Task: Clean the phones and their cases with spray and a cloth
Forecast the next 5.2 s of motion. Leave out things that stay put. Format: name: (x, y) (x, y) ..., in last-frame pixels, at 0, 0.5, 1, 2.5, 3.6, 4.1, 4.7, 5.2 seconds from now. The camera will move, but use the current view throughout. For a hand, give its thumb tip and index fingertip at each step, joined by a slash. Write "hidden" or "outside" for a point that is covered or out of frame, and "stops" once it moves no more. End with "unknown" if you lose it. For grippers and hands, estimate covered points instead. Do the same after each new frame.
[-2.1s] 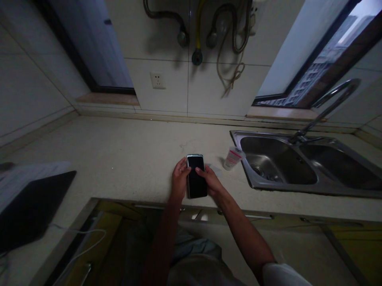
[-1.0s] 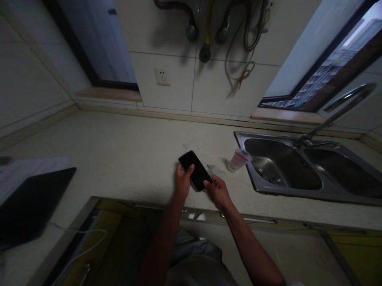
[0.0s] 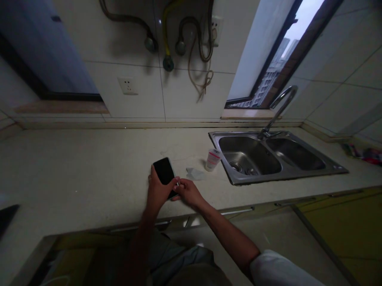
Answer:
white smartphone: (165, 176) (158, 178) (160, 178) (158, 185) (160, 183) (160, 185) (167, 190) (164, 189)
teal phone case: (165, 176) (158, 178) (160, 178) (158, 185) (160, 183) (160, 185) (167, 190) (164, 189)
left hand: (176, 177)/(152, 165) (167, 180)/(147, 166) (167, 178)/(154, 168) (152, 183)/(145, 176) (166, 182)/(153, 168) (167, 179)/(154, 173) (165, 183)/(159, 173) (159, 184)/(159, 188)
right hand: (171, 187)/(175, 190) (202, 173)/(199, 171) (218, 167)/(214, 168) (193, 184)/(192, 186) (192, 184)/(190, 187) (183, 187)/(181, 188) (173, 195)/(172, 195) (179, 203)/(169, 190)

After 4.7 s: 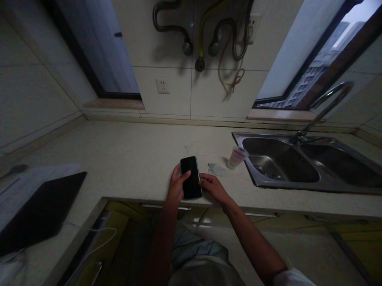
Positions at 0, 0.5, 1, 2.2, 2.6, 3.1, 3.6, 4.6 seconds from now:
white smartphone: (191, 177) (189, 176) (189, 176) (182, 173) (185, 173) (187, 173) (190, 166) (190, 170)
teal phone case: (191, 177) (189, 176) (189, 176) (183, 172) (186, 172) (188, 172) (192, 165) (192, 168)
left hand: (191, 171)/(184, 163) (186, 171)/(185, 175) (187, 172)/(187, 174) (175, 168)/(177, 170) (178, 167)/(181, 170) (181, 166)/(182, 169) (204, 182)/(193, 167) (197, 186)/(198, 173)
right hand: (198, 182)/(196, 183) (201, 191)/(192, 178) (201, 190)/(194, 181) (200, 188)/(194, 179) (199, 191)/(192, 183) (200, 189)/(195, 183) (205, 186)/(199, 180) (197, 190)/(194, 173)

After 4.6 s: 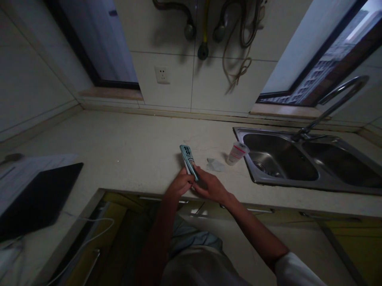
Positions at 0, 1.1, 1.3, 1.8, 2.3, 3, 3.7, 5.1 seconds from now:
white smartphone: (188, 164) (181, 170) (183, 173) (189, 168) (197, 170) stops
teal phone case: (190, 163) (179, 156) stops
small grey cloth: (215, 164) (215, 164) (215, 164) (214, 163) (215, 162) (221, 162) (223, 170) (232, 166)
left hand: (195, 181)/(196, 167) (179, 164)/(184, 167) (184, 168)/(181, 170) (187, 165)/(184, 162) (196, 167)/(192, 163) (202, 178)/(192, 167) (209, 167)/(210, 172) (229, 159)/(227, 161)
right hand: (195, 185)/(192, 168) (200, 163)/(200, 159) (216, 160)/(215, 157) (218, 167)/(217, 160) (218, 164)/(215, 163) (224, 162)/(220, 167) (234, 165)/(231, 174) (240, 154)/(235, 153)

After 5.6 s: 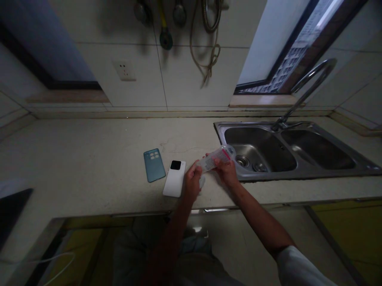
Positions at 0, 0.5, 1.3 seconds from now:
clear bottle with pink label: (217, 158) (213, 160) (210, 162)
left hand: (201, 166)/(202, 161) (198, 167)/(201, 163) (199, 175)/(202, 172)

